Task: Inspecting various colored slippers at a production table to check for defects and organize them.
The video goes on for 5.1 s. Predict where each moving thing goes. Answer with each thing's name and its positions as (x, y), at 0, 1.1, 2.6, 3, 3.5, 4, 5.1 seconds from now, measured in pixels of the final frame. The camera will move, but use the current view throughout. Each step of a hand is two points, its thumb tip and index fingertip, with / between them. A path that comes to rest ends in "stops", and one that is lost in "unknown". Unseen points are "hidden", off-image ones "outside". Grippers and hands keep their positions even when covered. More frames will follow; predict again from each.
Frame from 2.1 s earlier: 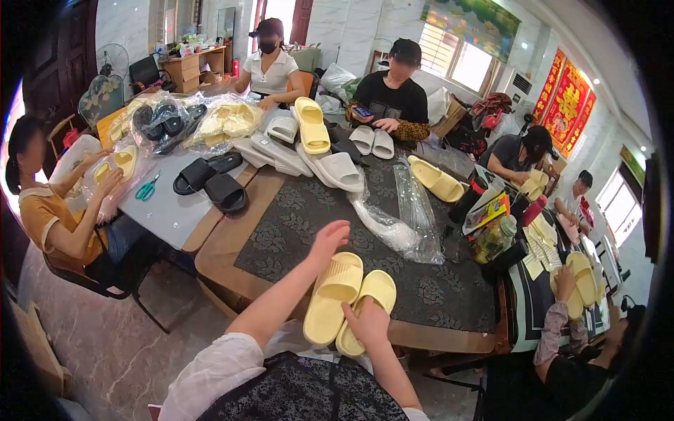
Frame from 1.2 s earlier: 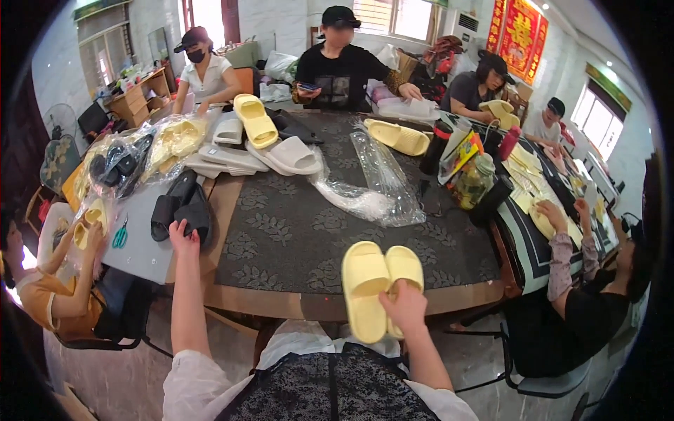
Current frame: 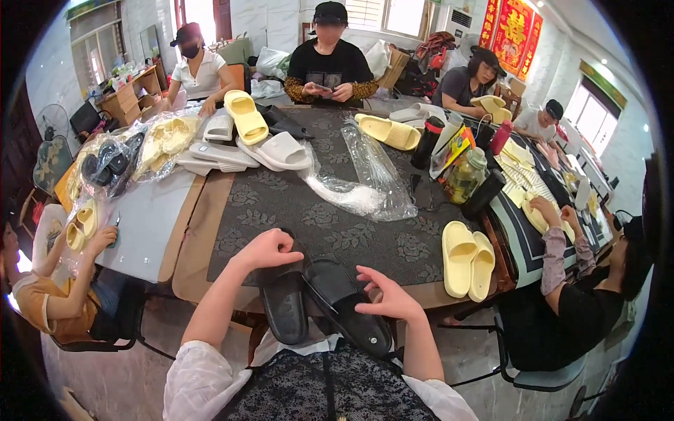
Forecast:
black slipper: (282, 295) (298, 276) (299, 273) (298, 296) stops
black slipper: (345, 305) (347, 285) (348, 285) (346, 292) stops
left hand: (299, 259)/(276, 254) (336, 287)/(338, 279) (322, 295)/(327, 292) (331, 236)/(331, 232) (328, 241)/(327, 239) stops
right hand: (360, 303)/(360, 269) (367, 283)/(371, 264) (365, 284)/(370, 262) (337, 240)/(340, 232) (337, 241)/(336, 241) (341, 239)/(340, 240) (336, 243)/(337, 243)

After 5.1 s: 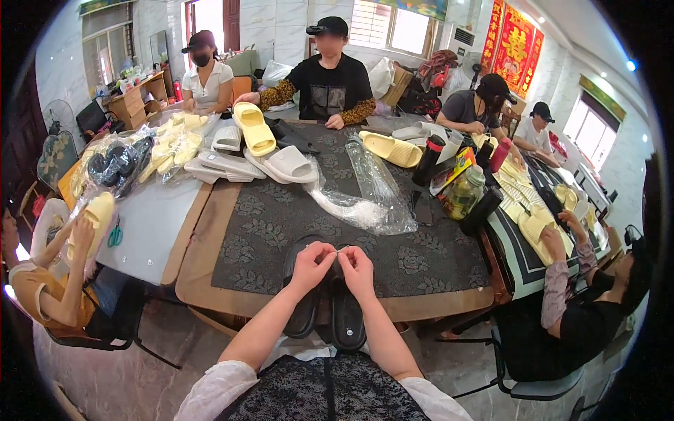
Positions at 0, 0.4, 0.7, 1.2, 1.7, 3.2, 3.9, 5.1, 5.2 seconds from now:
black slipper: (302, 303) (302, 303) (302, 303) (302, 303) (321, 304) (458, 274) stops
black slipper: (348, 300) (348, 300) (348, 300) (352, 288) (361, 283) (482, 275) stops
yellow slipper: (93, 223) (93, 223) (93, 223) (93, 223) (93, 223) (307, 274) (261, 257) (321, 283) (321, 283)
left hand: (334, 254)/(332, 251) (336, 255)/(334, 252) (337, 255)/(335, 251) (331, 249)/(331, 248) (298, 255)/(295, 239) (312, 279)/(298, 241) (251, 252)/(254, 225) (322, 276)/(329, 258) unknown
right hand: (341, 254)/(342, 254) (346, 250)/(347, 251) (349, 251)/(349, 251) (323, 296)/(336, 290) (339, 294)/(352, 288) (318, 318)/(320, 300) (373, 295)/(374, 275) (377, 223)/(378, 222) (380, 224)/(380, 224)

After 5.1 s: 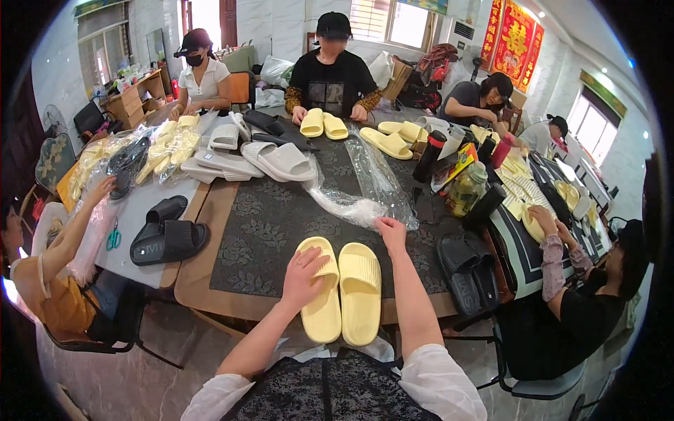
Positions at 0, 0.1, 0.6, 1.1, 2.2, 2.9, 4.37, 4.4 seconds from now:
yellow slipper: (318, 289) (318, 290) (318, 292) (323, 296) (315, 293) (315, 293) (317, 306) (317, 306)
thin clear plastic tie: hidden (379, 224) (467, 254) hidden (335, 300) (323, 282) (393, 284) (411, 285)
right hand: (377, 221)/(377, 220) (380, 222)/(380, 222) (481, 253)/(474, 252) (419, 287)/(436, 276) (334, 305)/(338, 308) (323, 286)/(328, 287) (412, 284)/(408, 282) (409, 284)/(405, 283)

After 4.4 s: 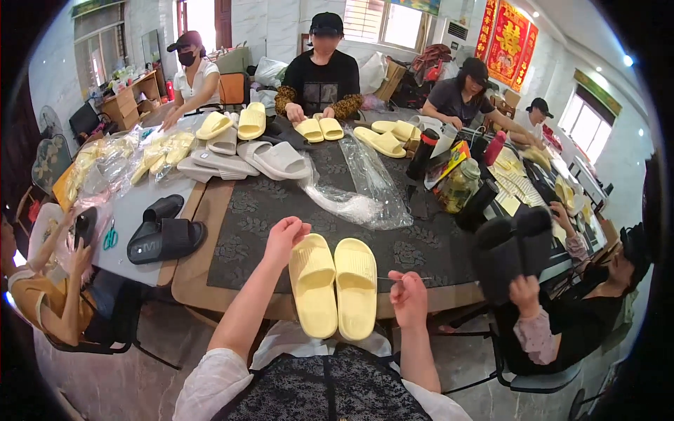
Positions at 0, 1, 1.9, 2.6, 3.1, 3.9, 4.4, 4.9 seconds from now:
thin clear plastic tie: (405, 278) (346, 277) (332, 239) (336, 234) (334, 238) stops
left hand: (298, 220)/(301, 221) (352, 257)/(349, 256) (330, 234)/(333, 233) (328, 234)/(332, 228) (328, 236)/(328, 232) (332, 241)/(331, 229) (334, 242)/(335, 231) (333, 241)/(334, 241)
right hand: (404, 277)/(399, 276) (347, 283)/(345, 286) (333, 243)/(334, 239) (339, 241)/(339, 239) (337, 244)/(337, 244) stops

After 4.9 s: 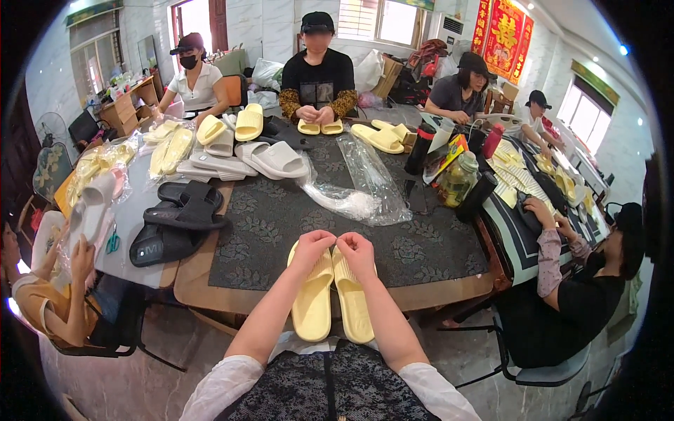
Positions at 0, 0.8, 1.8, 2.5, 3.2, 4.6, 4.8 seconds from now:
yellow slipper: (313, 295) (313, 295) (313, 295) (345, 284) (540, 221) stops
yellow slipper: (354, 297) (354, 297) (347, 293) (382, 277) (572, 226) stops
light gray slipper: (95, 208) (95, 208) (172, 182) (295, 239) (337, 298) (350, 296) (350, 299)
light gray slipper: (80, 223) (80, 223) (80, 223) (231, 217) (272, 245) (308, 299) (308, 299)
left hand: (333, 239)/(334, 238) (334, 236)/(335, 236) (170, 192)/(159, 180) (299, 263)/(284, 230) (282, 246)/(272, 229) (332, 250)/(330, 245) (327, 239)/(326, 238)
right hand: (339, 240)/(339, 242) (340, 240)/(341, 239) (343, 299)/(355, 293) (366, 278)/(379, 280) (376, 294)/(386, 269) (367, 289)/(376, 273) (345, 250)/(350, 241)

